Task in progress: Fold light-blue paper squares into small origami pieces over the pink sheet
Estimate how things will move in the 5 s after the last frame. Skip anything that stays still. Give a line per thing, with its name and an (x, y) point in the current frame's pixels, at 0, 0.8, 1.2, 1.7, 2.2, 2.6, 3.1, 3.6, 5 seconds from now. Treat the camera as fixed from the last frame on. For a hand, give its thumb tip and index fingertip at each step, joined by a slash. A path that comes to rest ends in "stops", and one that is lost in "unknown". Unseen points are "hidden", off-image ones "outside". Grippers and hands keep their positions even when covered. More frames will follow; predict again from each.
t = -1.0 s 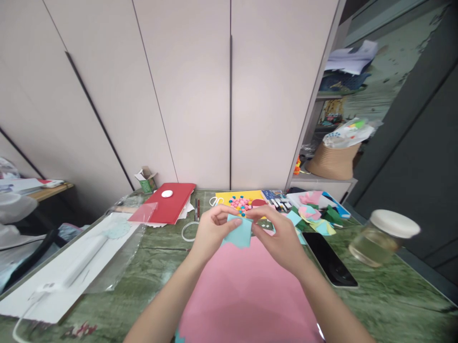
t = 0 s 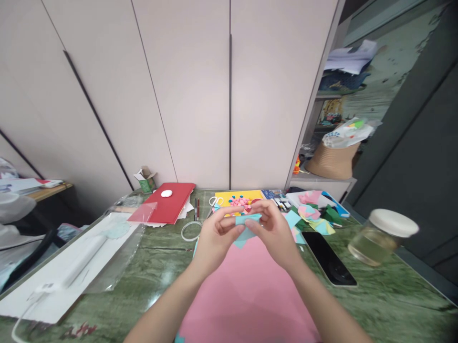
left hand: (245, 226)/(244, 212) (243, 224)/(242, 216) (240, 223)/(241, 217) (240, 223)/(241, 216) (238, 220)/(237, 215) (235, 219)/(239, 221) (235, 215)/(239, 208) (240, 222)/(242, 207) (246, 230)/(253, 217)
right hand: (248, 220)/(254, 211) (248, 220)/(253, 225) (246, 222)/(250, 228) (245, 223)/(240, 224) (242, 226)/(242, 232) (240, 228)/(244, 235) (239, 230)/(245, 241) (244, 225)/(241, 224) (260, 210)/(262, 224)

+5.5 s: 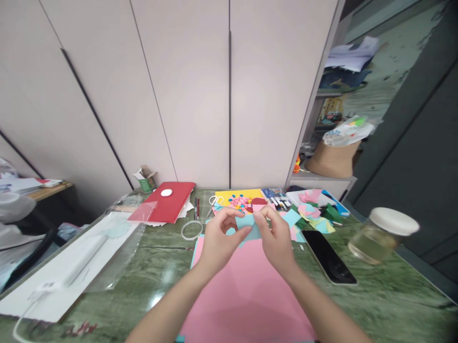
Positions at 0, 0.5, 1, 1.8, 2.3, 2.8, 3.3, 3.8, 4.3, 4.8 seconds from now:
left hand: (248, 228)/(243, 218) (250, 229)/(245, 217) (249, 229)/(242, 211) (245, 226)/(243, 213) (236, 222)/(242, 208) (244, 222)/(240, 212) (247, 223)/(241, 214) (242, 220)/(238, 206) (241, 219)/(236, 203) (244, 225)/(240, 203)

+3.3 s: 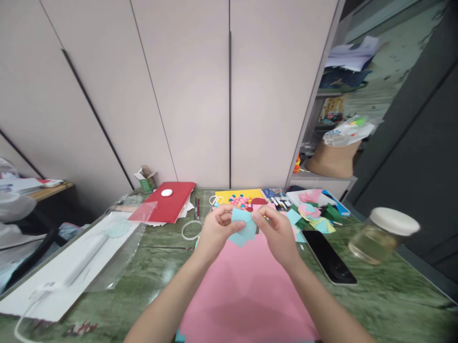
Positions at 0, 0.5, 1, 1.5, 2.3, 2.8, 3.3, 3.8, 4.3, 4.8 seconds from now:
left hand: (246, 223)/(241, 214) (241, 220)/(238, 206) (241, 219)/(236, 203) (243, 224)/(240, 203) (239, 218)/(238, 209) (237, 215)/(234, 203) (242, 219)/(239, 208) (249, 226)/(244, 214) (240, 221)/(239, 209) (240, 217)/(238, 209)
right hand: (254, 213)/(259, 228) (254, 214)/(258, 229) (253, 212)/(257, 226) (256, 211)/(259, 224) (257, 210)/(260, 223) (260, 207)/(257, 224) (249, 216)/(247, 219) (246, 219)/(254, 227) (257, 224)/(250, 216) (256, 226)/(251, 229)

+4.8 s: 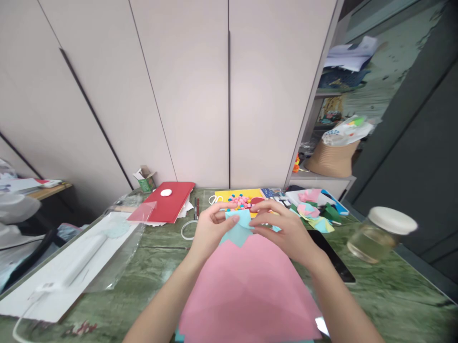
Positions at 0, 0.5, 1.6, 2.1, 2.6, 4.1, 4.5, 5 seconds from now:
light-blue origami paper: (240, 220) (241, 222) (241, 222) (240, 222) (239, 223) (243, 229) stops
left hand: (240, 217)/(238, 209) (241, 220)/(239, 213) (248, 230)/(243, 215) (243, 227)/(240, 215) (243, 227)/(242, 217) (239, 224)/(242, 219) (241, 223)/(242, 215) (247, 230)/(245, 217)
right hand: (255, 226)/(250, 229) (252, 220)/(251, 224) (253, 218)/(256, 222) (251, 220)/(254, 216) (251, 222)/(254, 217) (263, 220)/(259, 219) (258, 224)/(257, 226) (255, 222)/(256, 225)

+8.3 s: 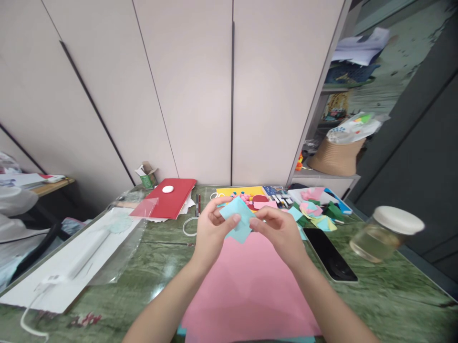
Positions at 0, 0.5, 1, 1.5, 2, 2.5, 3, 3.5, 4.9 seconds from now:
left hand: (240, 216)/(232, 202) (248, 220)/(236, 201) (247, 221)/(238, 201) (247, 220)/(234, 200) (241, 217)/(230, 204) (244, 220)/(239, 205) (242, 216)/(238, 211) (243, 220)/(242, 215) (239, 214)/(236, 211)
right hand: (251, 219)/(254, 226) (252, 218)/(255, 227) (252, 217)/(257, 228) (250, 216)/(253, 225) (247, 220)/(253, 228) (253, 217)/(253, 205) (255, 219)/(252, 221) (251, 219)/(255, 222) (249, 232)/(243, 238)

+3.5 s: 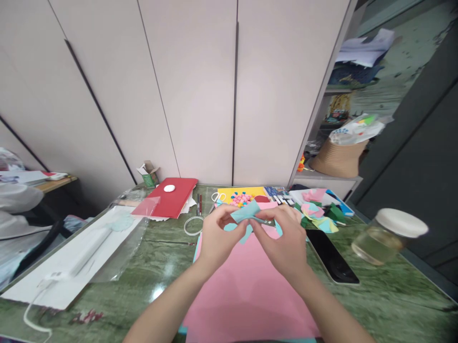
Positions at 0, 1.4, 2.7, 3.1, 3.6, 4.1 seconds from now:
light-blue origami paper: (245, 212) (243, 209) (251, 207) (253, 210) (255, 211) (252, 208)
left hand: (247, 221)/(245, 215) (243, 214)/(239, 211) (255, 223)/(249, 213) (256, 227)/(251, 217) (259, 228)/(254, 217) (253, 222)/(250, 216)
right hand: (254, 220)/(258, 222) (253, 232)/(246, 238) (255, 214)/(260, 219) (256, 214)/(253, 221) stops

